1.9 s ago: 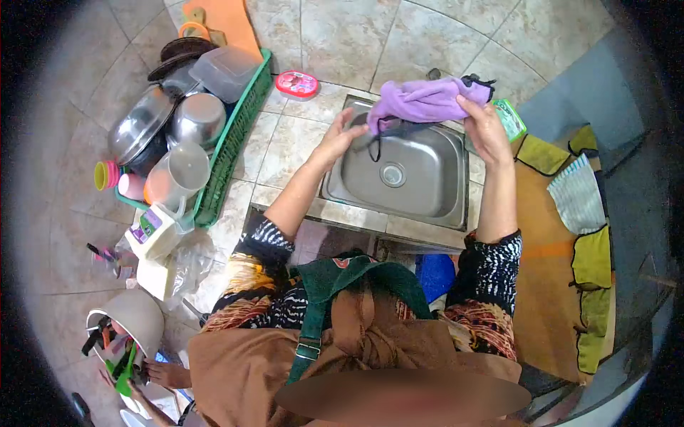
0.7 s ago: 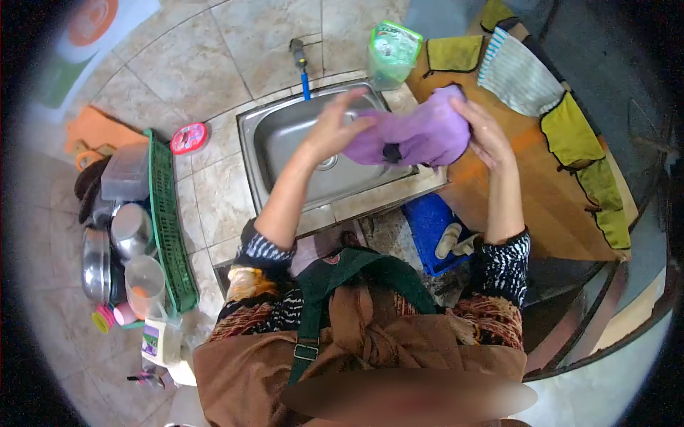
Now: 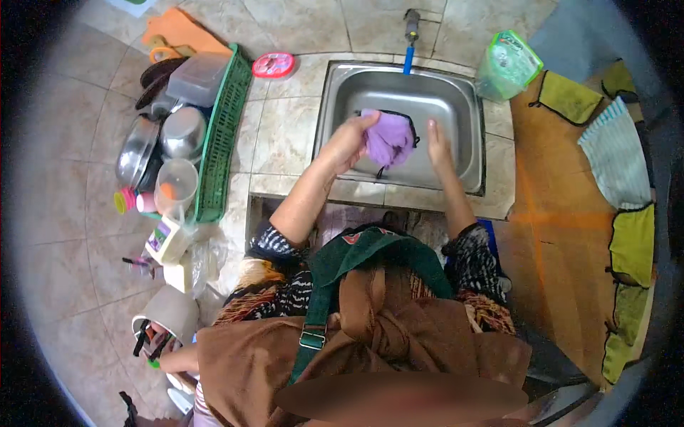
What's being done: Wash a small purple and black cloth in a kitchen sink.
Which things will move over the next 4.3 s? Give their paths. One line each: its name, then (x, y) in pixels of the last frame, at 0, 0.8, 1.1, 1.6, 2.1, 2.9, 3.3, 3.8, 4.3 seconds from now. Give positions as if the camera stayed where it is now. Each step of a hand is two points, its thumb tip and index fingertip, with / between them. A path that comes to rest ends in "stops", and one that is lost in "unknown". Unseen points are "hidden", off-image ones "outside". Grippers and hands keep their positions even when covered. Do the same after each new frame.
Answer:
purple and black cloth: (389, 138) (373, 134) (378, 127) (391, 112) (400, 114) (386, 116) (398, 120) (365, 123) (392, 149)
metal faucet handle: (413, 17) (413, 17) (413, 17) (407, 22) (408, 28) stops
left hand: (377, 112)/(393, 123) (353, 114)/(373, 116) (355, 106)/(375, 108) (387, 97)/(394, 100) (386, 91)/(401, 93) (377, 99)/(389, 102) (378, 101)/(375, 106) (377, 117)/(385, 118) (387, 133)/(399, 136)
right hand: (424, 125)/(418, 117) (401, 112)/(411, 92) (412, 99)/(417, 85) (395, 42)/(408, 42) (404, 44)/(412, 47) (400, 99)/(383, 111) (419, 97)/(418, 97) (366, 116)/(369, 120) (394, 120)/(392, 134)

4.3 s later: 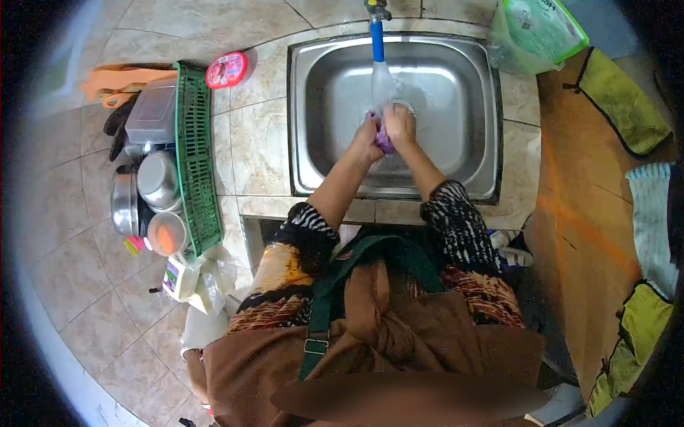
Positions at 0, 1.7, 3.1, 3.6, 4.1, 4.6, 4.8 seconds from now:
purple and black cloth: (383, 136) (350, 122) (356, 126) (319, 128) (276, 132) (211, 184) (202, 195)
metal faucet handle: (375, 3) (375, 3) (375, 3) (375, 3) outside outside outside
left hand: (374, 113)/(389, 116) (354, 122)/(365, 121) (381, 137)/(374, 145) (381, 134)/(382, 149) (292, 150)/(290, 130) (210, 201)/(219, 164) (186, 213)/(195, 173)
right hand: (377, 105)/(379, 119) (350, 124)/(353, 127) (325, 112)/(340, 120) (336, 118)/(349, 118) outside outside outside

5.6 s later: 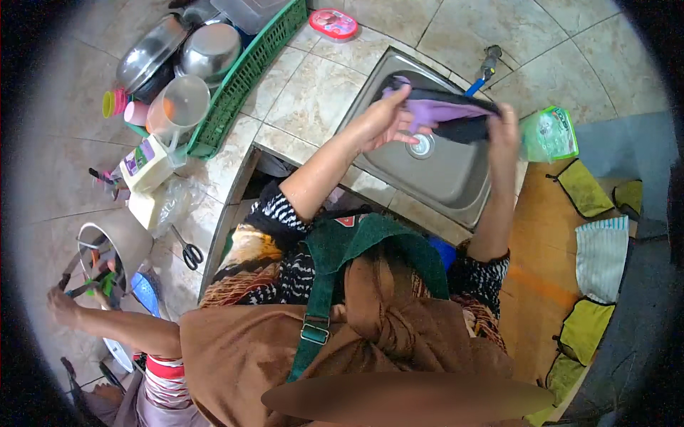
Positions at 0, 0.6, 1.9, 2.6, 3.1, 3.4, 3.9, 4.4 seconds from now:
purple and black cloth: (444, 113) (504, 138) (433, 89) (412, 80) (423, 90) (420, 102) (405, 102) (476, 162)
left hand: (406, 83)/(427, 107) (396, 121)/(385, 134) (432, 19)/(443, 28) (437, 1)/(476, 26) (441, 40)/(470, 62) (416, 52)/(449, 68) (405, 56)/(446, 71) (450, 109)/(454, 97)
right hand: (484, 112)/(479, 107) (509, 152)/(507, 148) (564, 26)/(540, 21) (489, 37)/(528, 17) (442, 92)/(479, 67) (457, 99)/(495, 84) (458, 115)/(461, 99) (518, 120)/(518, 117)

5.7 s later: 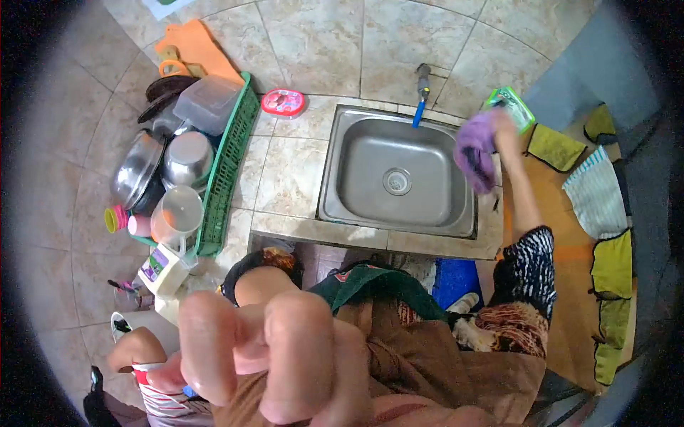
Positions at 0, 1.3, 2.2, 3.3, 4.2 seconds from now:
purple and black cloth: (477, 149) (472, 108) (379, 135) (383, 168) (360, 156)
left hand: (168, 389)/(247, 410) (375, 58)/(397, 61) (353, 106)/(382, 98) (364, 133)/(385, 120) (330, 124)/(353, 104)
right hand: (479, 121)/(477, 119) (563, 66)/(548, 56) (444, 168)/(462, 147) (395, 170)/(401, 142) (436, 156)/(435, 144)

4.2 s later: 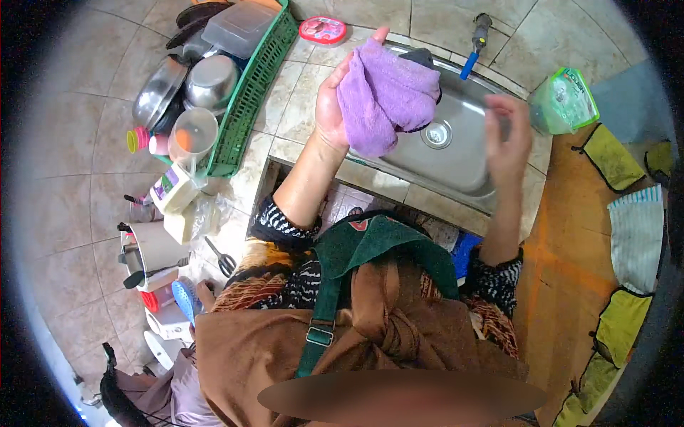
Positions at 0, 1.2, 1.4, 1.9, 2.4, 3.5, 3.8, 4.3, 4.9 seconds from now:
purple and black cloth: (385, 96) (373, 104) (371, 103) (372, 105) (388, 108) (442, 74) (413, 129) (432, 134) (398, 122)
left hand: (352, 54)/(385, 35) (334, 66)/(364, 41) (332, 67)/(363, 42) (329, 67)/(363, 43) (350, 72)/(384, 52) (379, 95)/(387, 93) (409, 103)/(429, 115) (423, 116)/(440, 125) (398, 115)/(411, 113)
right hand: (479, 117)/(480, 103) (420, 128)/(420, 114) (416, 126)/(419, 113) (427, 122)/(433, 112) (435, 72)/(437, 65) (448, 58)/(452, 51) (413, 140)/(413, 124) (427, 100)/(424, 103) (147, 66)/(130, 86)

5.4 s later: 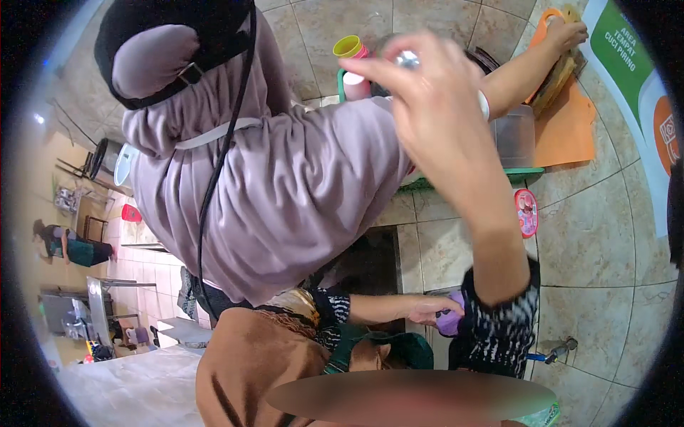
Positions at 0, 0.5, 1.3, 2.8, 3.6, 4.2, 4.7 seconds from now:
purple and black cloth: (450, 314) (463, 311) (483, 304) (481, 338) (471, 358) (465, 363) (469, 363)
left hand: (461, 312)/(466, 316) (470, 305)/(475, 313) (492, 303)/(497, 305) (499, 324)/(496, 329) (485, 345)/(483, 348) stops
right hand: (407, 94)/(370, 71) (461, 326)/(482, 295) (489, 329)/(496, 319) (480, 370)/(497, 371) (473, 372)/(480, 367) (475, 378)/(480, 374) (478, 380)/(480, 378)

